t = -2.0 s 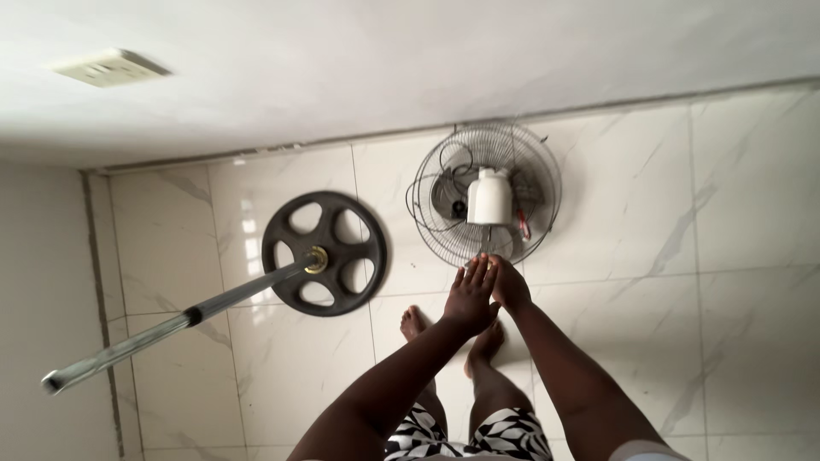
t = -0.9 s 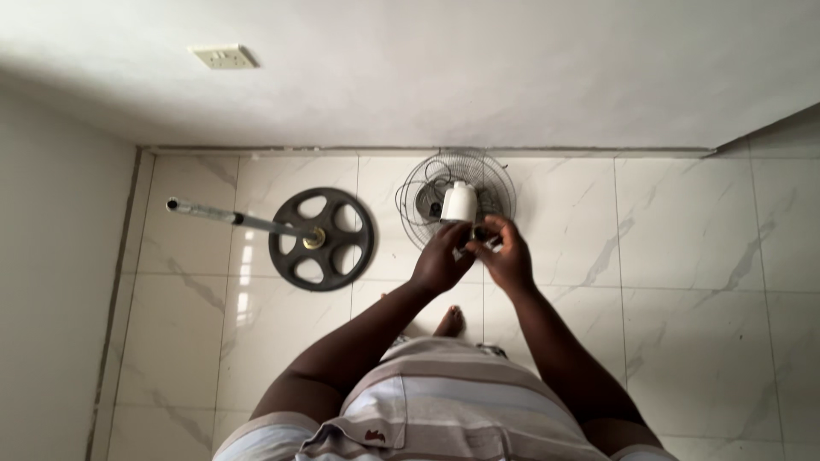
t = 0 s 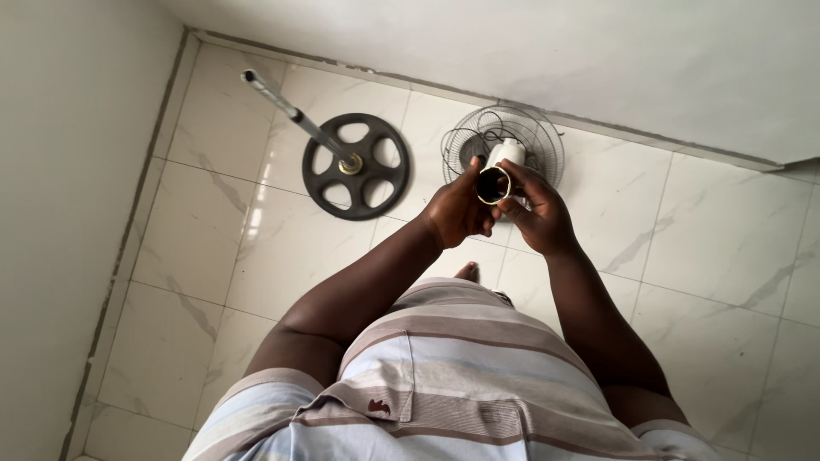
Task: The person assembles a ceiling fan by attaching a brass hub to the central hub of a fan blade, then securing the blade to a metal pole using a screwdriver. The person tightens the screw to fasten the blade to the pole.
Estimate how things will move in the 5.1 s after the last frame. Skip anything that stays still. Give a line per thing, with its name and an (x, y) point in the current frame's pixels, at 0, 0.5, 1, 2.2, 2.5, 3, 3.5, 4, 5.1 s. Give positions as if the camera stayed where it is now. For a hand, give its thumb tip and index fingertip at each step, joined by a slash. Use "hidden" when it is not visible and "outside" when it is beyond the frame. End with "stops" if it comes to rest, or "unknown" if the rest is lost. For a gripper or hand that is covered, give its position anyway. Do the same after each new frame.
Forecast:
fan stand with black round base and grey pole: (334, 149) (334, 149) (334, 149) (380, 154) (388, 156) (398, 161) (400, 157) (390, 146) (381, 173)
small brass collar nut: (493, 184) (453, 174) (450, 157) (453, 141) (462, 173) (451, 192) (445, 211) (434, 214) (454, 187)
brass dome-shaped cover: (350, 164) (350, 164) (350, 164) hidden hidden hidden hidden (399, 156) (356, 180)
left hand: (471, 158)/(504, 189) (430, 172)/(459, 196) (409, 170)/(429, 179) (379, 169)/(370, 140) (400, 173)/(392, 141) (416, 179)/(413, 159) (429, 170)/(418, 169) (396, 130)/(388, 140) (366, 167)/(378, 189)
right hand: (504, 205)/(501, 164) (474, 175)/(460, 161) (475, 140)/(449, 148) (472, 136)/(449, 126) (468, 145)/(462, 158) (452, 173)/(446, 170) (444, 188)/(440, 185) (422, 189)/(428, 185) (442, 156)/(450, 148)

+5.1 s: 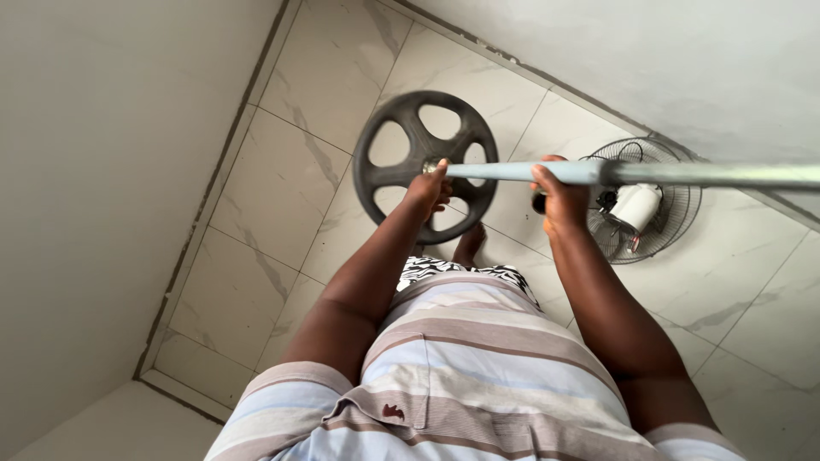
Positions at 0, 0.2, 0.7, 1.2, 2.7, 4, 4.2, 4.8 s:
fan stand with black round base and grey pole: (461, 170) (447, 163) (402, 148) (375, 122) (406, 46) (424, 58) (423, 59) (415, 96)
small brass collar nut: (541, 202) (551, 204) (591, 213) (548, 221) (584, 207) (581, 204) (580, 205) (604, 196)
brass dome-shaped cover: (430, 170) (397, 159) (351, 141) (323, 103) hidden hidden hidden (437, 54)
left hand: (444, 159)/(451, 182) (427, 156)/(439, 178) (428, 135)/(433, 145) (426, 126)/(410, 130) (412, 124)/(416, 124) (404, 118)/(417, 117) (408, 119)/(420, 119) (393, 130)/(393, 113)
right hand: (535, 168)/(545, 159) (555, 173)/(559, 161) (613, 193)/(603, 177) (547, 188)/(537, 205) (691, 171)/(569, 106) (647, 208)/(594, 159) (647, 208)/(594, 158) (663, 152)/(627, 149)

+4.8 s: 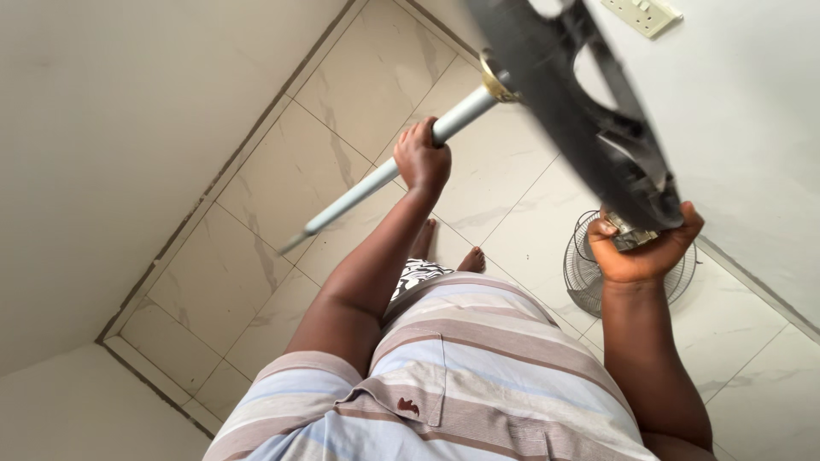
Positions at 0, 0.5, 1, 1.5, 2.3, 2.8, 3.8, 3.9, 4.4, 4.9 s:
fan stand with black round base and grey pole: (466, 113) (476, 128) (485, 139) (489, 157) (509, 148) (530, 144) (523, 137) (520, 137) (550, 164) (542, 164)
small brass collar nut: (630, 234) (610, 223) (550, 224) (681, 203) (565, 225) (576, 222) (560, 227) (561, 228) (564, 227) (559, 234)
brass dome-shaped cover: (496, 79) (521, 100) (527, 120) (527, 157) (531, 157) (555, 159) (549, 149) (548, 145) (540, 132) (529, 122)
left hand: (433, 142)/(437, 126) (432, 158)/(437, 141) (439, 161)/(446, 146) (450, 165)/(456, 147) (482, 145)/(490, 121) (498, 122)/(521, 108) (560, 166)/(530, 142) (561, 161)/(525, 138) (549, 132)/(523, 113) (539, 118)/(516, 101)
right hand: (691, 203)/(660, 195) (672, 207)/(614, 184) (559, 199)/(564, 181) (654, 181)/(708, 166) (572, 195)/(572, 201) (607, 189)/(585, 200) (592, 197)/(563, 195) (593, 196)/(564, 193) (592, 196)/(568, 199) (585, 204)/(568, 222)

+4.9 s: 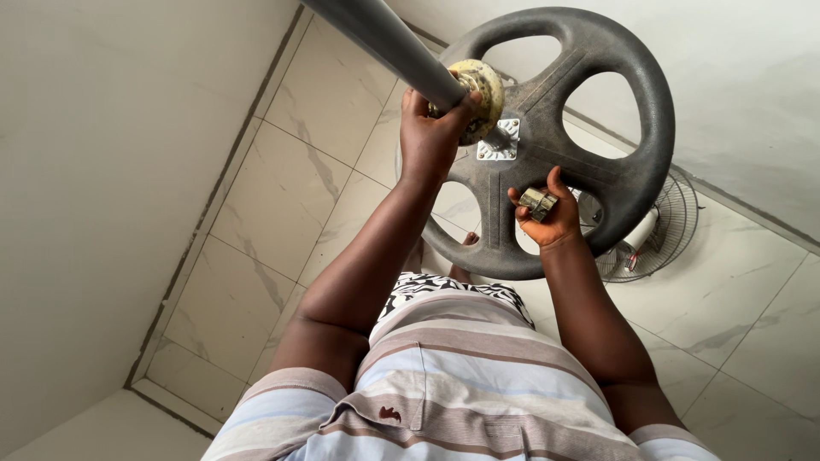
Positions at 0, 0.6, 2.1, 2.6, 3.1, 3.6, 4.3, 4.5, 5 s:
fan stand with black round base and grey pole: (500, 138) (525, 142) (471, 155) (465, 170) stops
small brass collar nut: (538, 204) (531, 215) (472, 212) (470, 224) (473, 232) hidden hidden hidden hidden
brass dome-shaped cover: (471, 100) (473, 132) (463, 180) (466, 198) (467, 202) (459, 193) (463, 195) (461, 200) (464, 192)
left hand: (479, 95)/(456, 80) (479, 134)/(458, 117) (471, 184)/(457, 166) (470, 203)/(462, 191) (457, 194)/(463, 190) (451, 194)/(456, 192) (442, 187)/(453, 190) (437, 175)/(435, 157) (475, 206)/(475, 184)
right hand: (559, 168)/(545, 190) (557, 186)/(543, 208) (478, 187)/(475, 183) (470, 206)/(472, 200) (475, 212)/(476, 207) (466, 208)/(482, 185) (469, 209)/(468, 203) (473, 209)/(469, 205) (476, 200)/(470, 194)

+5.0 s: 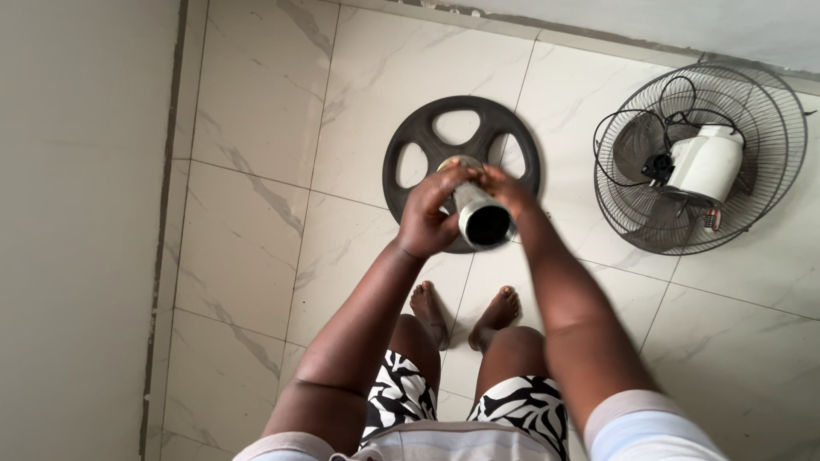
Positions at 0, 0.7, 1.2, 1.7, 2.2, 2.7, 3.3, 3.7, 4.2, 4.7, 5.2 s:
small brass collar nut: hidden hidden hidden hidden hidden hidden (526, 206) (563, 208) (625, 276) (556, 300) (576, 297)
brass dome-shaped cover: (460, 166) (458, 167) (456, 167) (454, 165) (464, 165) (480, 167) (487, 168) (517, 154) (541, 214) (504, 297) (546, 300)
left hand: (484, 205)/(476, 170) (486, 202)/(478, 166) (486, 204)/(477, 163) (485, 199)/(475, 160) (487, 197)/(480, 163) (492, 201)/(485, 169) (464, 169)/(465, 153) (474, 155)/(481, 132) (474, 206)/(494, 176) (487, 284)/(487, 268) (525, 299)/(527, 285)
right hand: (478, 174)/(468, 167) (480, 171)/(471, 165) (478, 166)/(470, 163) (481, 163)/(471, 160) (489, 161)/(479, 161) (503, 164)/(494, 164) (513, 165)/(506, 159) (562, 150)/(545, 136) (623, 212)/(603, 182) (551, 256)/(551, 238) (566, 289)/(574, 264)

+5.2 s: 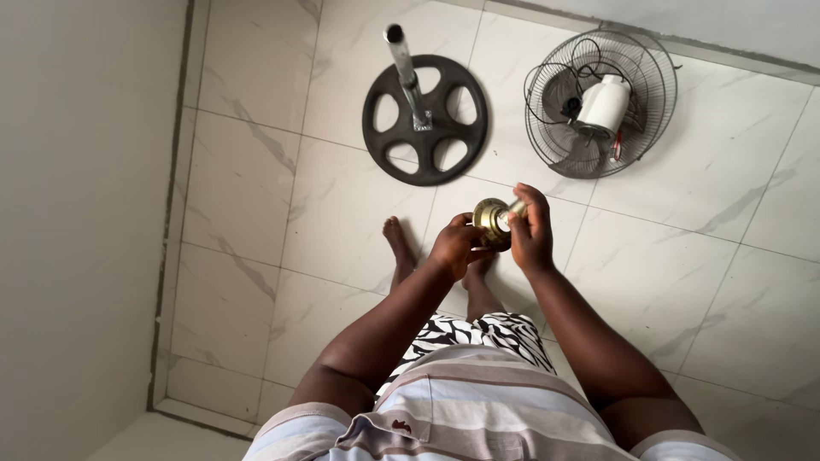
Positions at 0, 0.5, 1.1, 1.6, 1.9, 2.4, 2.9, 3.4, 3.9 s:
small brass collar nut: (512, 214) (558, 206) (539, 160) (529, 155) (532, 139) (504, 161) (489, 170) (485, 182) (489, 207)
brass dome-shaped cover: (492, 223) (505, 220) (504, 191) (496, 189) (500, 181) (485, 183) (481, 185) (484, 186) (490, 199)
left hand: (478, 229)/(482, 219) (479, 230)/(478, 220) (476, 215)/(477, 204) (472, 217)/(472, 206) (476, 212)/(474, 211) (476, 214)/(476, 216) (473, 211)/(467, 202) (476, 218)/(472, 206) (476, 219)/(475, 205)
right hand: (511, 216)/(517, 193) (518, 206)/(516, 198) (509, 207)/(528, 186) (472, 237)/(506, 185) (477, 232)/(503, 193) (469, 226)/(495, 208) (471, 207)/(501, 194) (476, 193)/(506, 179) (530, 195)/(530, 198)

